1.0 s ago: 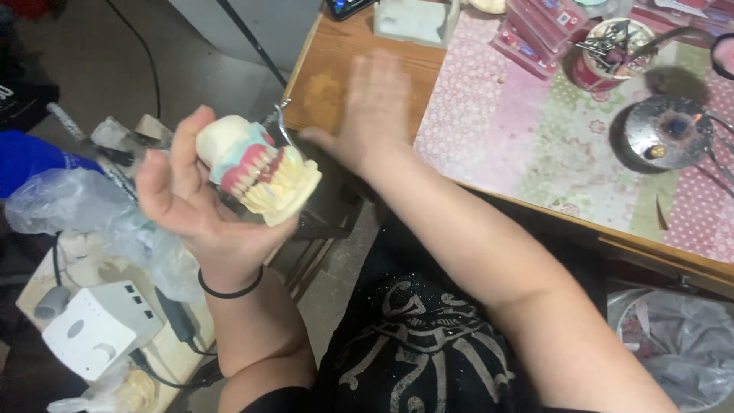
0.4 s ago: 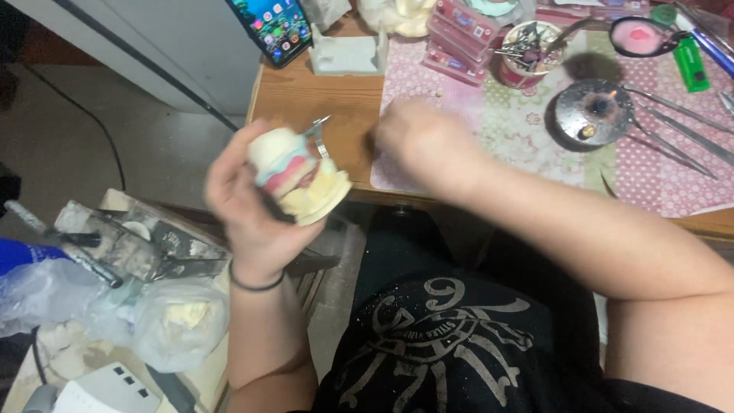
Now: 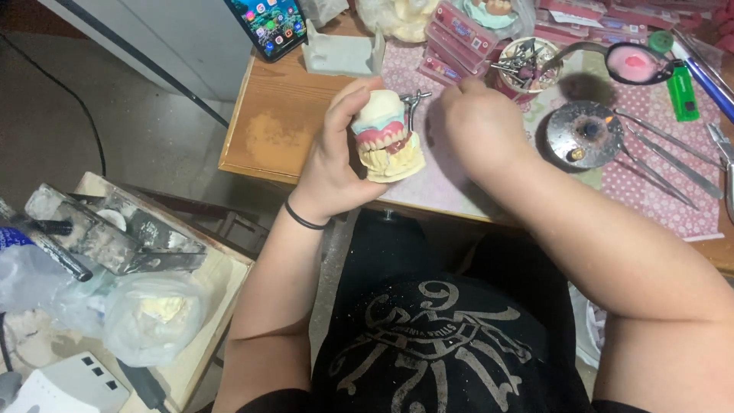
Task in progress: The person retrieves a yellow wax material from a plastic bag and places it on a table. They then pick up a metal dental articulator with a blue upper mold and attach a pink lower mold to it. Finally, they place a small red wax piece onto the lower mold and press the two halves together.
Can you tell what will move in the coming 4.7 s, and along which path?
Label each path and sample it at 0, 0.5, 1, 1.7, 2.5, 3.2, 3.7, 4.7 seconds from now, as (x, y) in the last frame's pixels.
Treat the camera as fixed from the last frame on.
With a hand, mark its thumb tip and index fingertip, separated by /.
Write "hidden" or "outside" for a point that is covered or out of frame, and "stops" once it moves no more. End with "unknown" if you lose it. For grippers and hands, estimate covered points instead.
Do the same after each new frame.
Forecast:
metal dental articulator with denture molds: (387, 135) (411, 122) (408, 119) (404, 126) (410, 143) (406, 160) (413, 164) (401, 147)
left hand: (409, 171)/(367, 97) (431, 159)/(406, 79) (424, 158)/(403, 76) (426, 164)/(395, 84) (426, 176)/(389, 107) (432, 183)/(386, 116) (439, 191)/(401, 127) (438, 180)/(383, 95)
right hand: (461, 125)/(458, 114) (470, 120)/(474, 110) (455, 111)/(453, 95) (451, 115)/(442, 77) (412, 185)/(420, 112) (429, 180)/(420, 193) (429, 190)/(420, 205) (426, 178)/(435, 130)

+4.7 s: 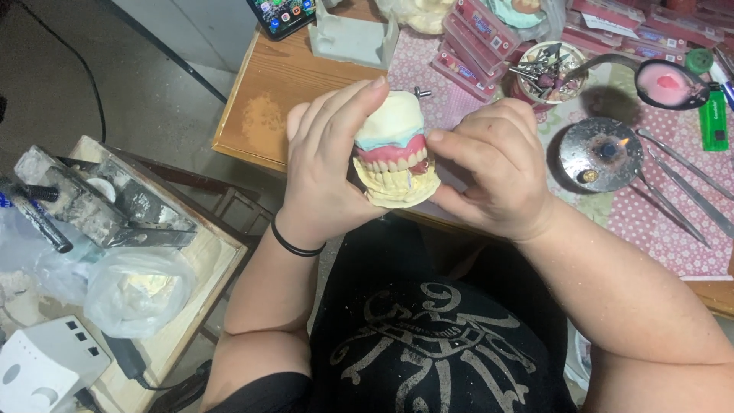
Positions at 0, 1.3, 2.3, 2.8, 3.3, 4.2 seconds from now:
metal dental articulator with denture molds: (395, 149) (376, 106) (411, 105) (412, 95) stops
small green burner cap: (698, 60) (698, 60) (698, 60) (699, 53) (711, 59) (624, 139)
left hand: (432, 187)/(381, 89) (399, 127)/(356, 61) (401, 148)/(400, 84) (502, 205)/(506, 190) (521, 190)/(526, 177) (566, 251)/(597, 215)
right hand: (419, 185)/(434, 135) (407, 176)/(436, 90) (569, 194)/(561, 191) (691, 75)/(714, 66) (717, 68)/outside (676, 213)/(674, 210)

